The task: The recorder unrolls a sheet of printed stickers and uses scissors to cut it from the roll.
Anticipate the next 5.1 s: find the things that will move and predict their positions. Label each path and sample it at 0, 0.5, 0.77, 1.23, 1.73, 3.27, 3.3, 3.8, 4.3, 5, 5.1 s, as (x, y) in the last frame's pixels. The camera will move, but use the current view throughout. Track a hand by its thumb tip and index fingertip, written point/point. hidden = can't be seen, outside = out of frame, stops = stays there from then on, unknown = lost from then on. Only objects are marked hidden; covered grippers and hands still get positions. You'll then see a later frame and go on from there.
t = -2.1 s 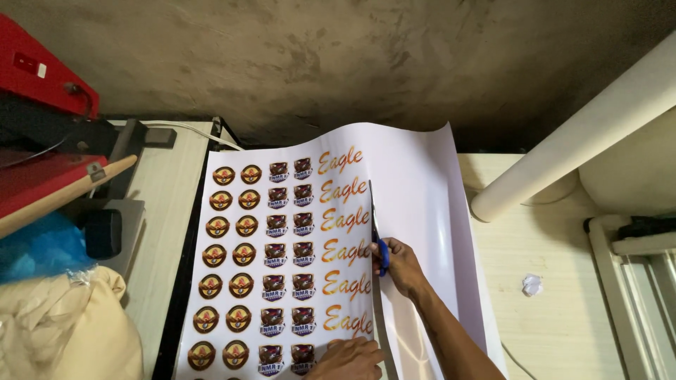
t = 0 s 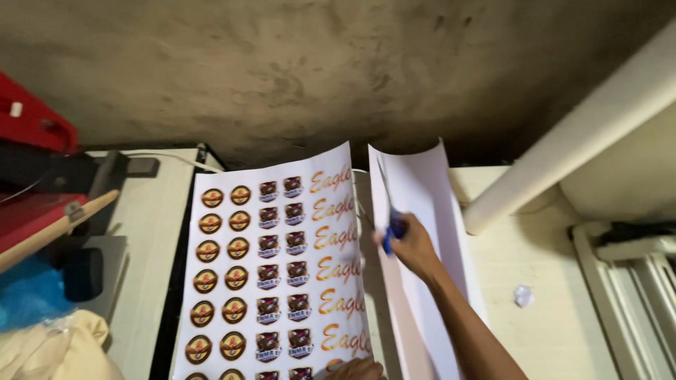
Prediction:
blue-handled scissors: (391, 214) (466, 286) (519, 379) outside outside (384, 175) (390, 171) (524, 312) (483, 337) outside (454, 377)
printed sticker sheet: hidden (321, 286) (321, 286) (321, 286) (321, 286) (280, 277) (279, 273) (339, 238) (314, 242) stops
wide curled blank paper offcut: (428, 274) (428, 306) (481, 294) outside outside outside stops
right hand: (377, 237)/(392, 222) (467, 313)/(480, 300) outside outside outside (371, 190)/(382, 183) (373, 190)/(385, 181) (493, 310)/(505, 308) (459, 346)/(470, 350) outside outside

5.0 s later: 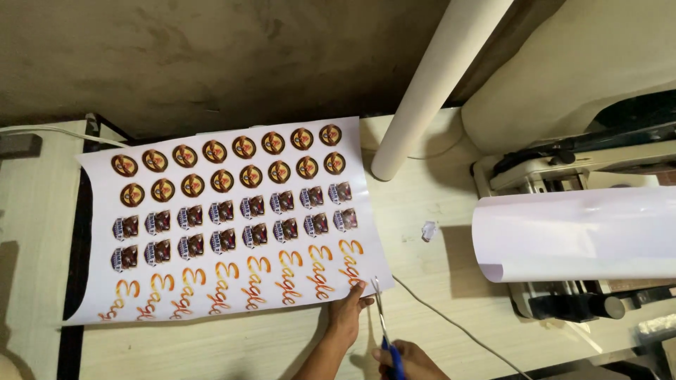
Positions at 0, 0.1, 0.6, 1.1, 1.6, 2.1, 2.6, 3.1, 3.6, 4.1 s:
blue-handled scissors: (386, 338) (381, 333) (377, 340) (377, 341) (372, 325) (373, 321) (373, 316) (371, 299) (373, 283) (370, 267)
printed sticker sheet: (237, 222) (236, 224) (236, 227) (236, 226) (238, 230) (239, 232) (239, 239) (239, 242) (244, 245) (244, 251)
left hand: (361, 283)/(355, 272) (360, 287)/(356, 279) (360, 296)/(355, 287) (353, 294)/(353, 289) (350, 309)/(353, 311) (349, 316)/(346, 307) (350, 321)/(350, 316) (350, 328)/(349, 317) (351, 335)/(351, 328) (352, 344)/(348, 324)
right hand: (376, 351)/(384, 360) (368, 346)/(378, 355) (365, 353)/(376, 361) (366, 354)/(378, 365) (359, 336)/(370, 349) (360, 332)/(363, 341) (358, 324)/(371, 338) (356, 307)/(363, 320) (357, 288)/(360, 301) (355, 273)/(360, 287)

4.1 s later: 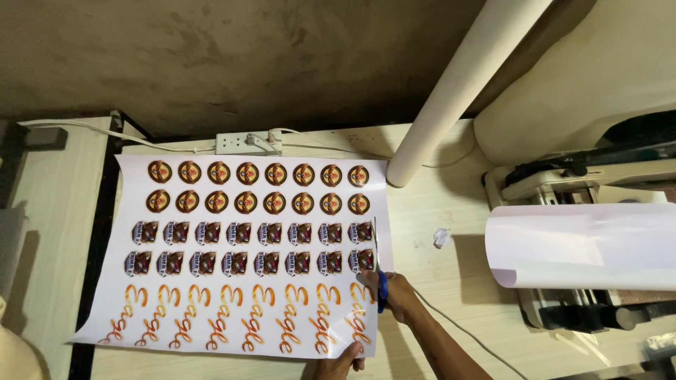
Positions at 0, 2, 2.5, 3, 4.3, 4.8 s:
blue-handled scissors: (378, 267) (381, 215) (387, 217) (401, 234) (434, 292) (368, 297)
narrow curled paper strip: hidden (392, 204) (392, 204) (389, 215) (562, 253) (562, 253)
right hand: (363, 273)/(368, 287) (366, 220)/(371, 232) (371, 223)/(375, 233) (399, 251)/(407, 244) (419, 303)/(434, 295) (373, 310)/(375, 315)

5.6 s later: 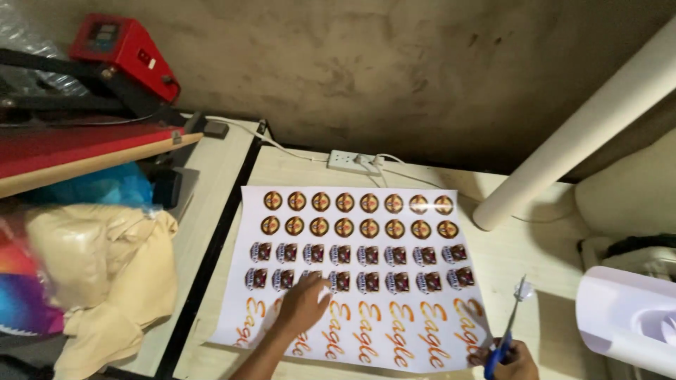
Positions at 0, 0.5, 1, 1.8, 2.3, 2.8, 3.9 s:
blue-handled scissors: (508, 334) (540, 332) (591, 328) (439, 327) (466, 311) outside (422, 360)
printed sticker sheet: (353, 268) (351, 272) (378, 251) (310, 234) (313, 232) stops
left hand: (330, 296)/(327, 286) (334, 207)/(337, 187) (331, 196)/(332, 198) (271, 325)/(274, 312) (397, 319)/(405, 319) (415, 317)/(416, 317) (401, 328)/(402, 331)

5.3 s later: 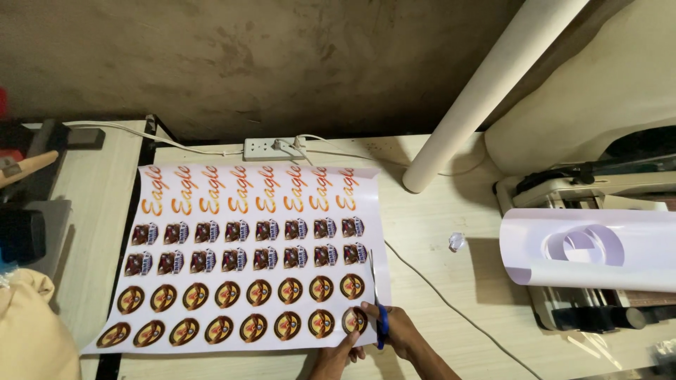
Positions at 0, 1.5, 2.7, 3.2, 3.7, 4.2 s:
blue-handled scissors: (377, 302) (377, 252) (374, 213) (376, 205) (388, 252) (542, 219)
printed sticker sheet: (249, 248) hidden hidden hidden (252, 252) (231, 261)
curled paper strip: hidden (386, 249) (386, 249) (386, 249) (386, 249) (510, 168)
right hand: (365, 304)/(362, 319) (363, 255)/(373, 269) (359, 216)/(356, 225) (359, 210)/(361, 217) (385, 270)/(392, 265) (524, 228)/(534, 220)

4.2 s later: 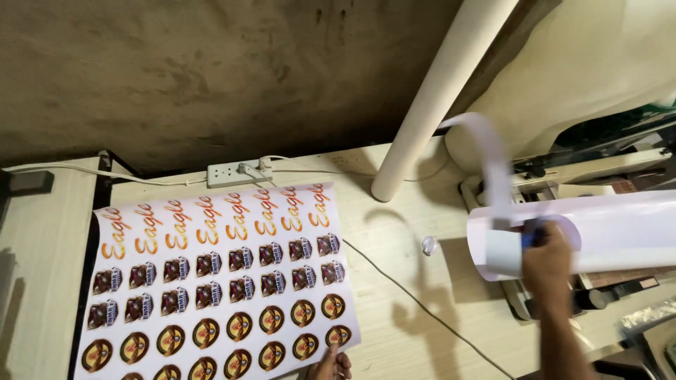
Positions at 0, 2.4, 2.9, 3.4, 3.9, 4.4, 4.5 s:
blue-handled scissors: (530, 228) (480, 253) (462, 313) outside outside stops
printed sticker sheet: (222, 282) (323, 256) (336, 226) (340, 221) (335, 219) stops
curled paper strip: (496, 179) (539, 268) stops
left hand: (333, 344)/(341, 341) outside/(272, 377) (275, 343)/(269, 322) (295, 348)/(294, 337) (293, 345)/(298, 343) (289, 347)/(294, 351) (289, 348)/(295, 351)
right hand: (513, 237)/(523, 229) (467, 268)/(481, 253) (446, 328)/(454, 319) outside outside outside outside

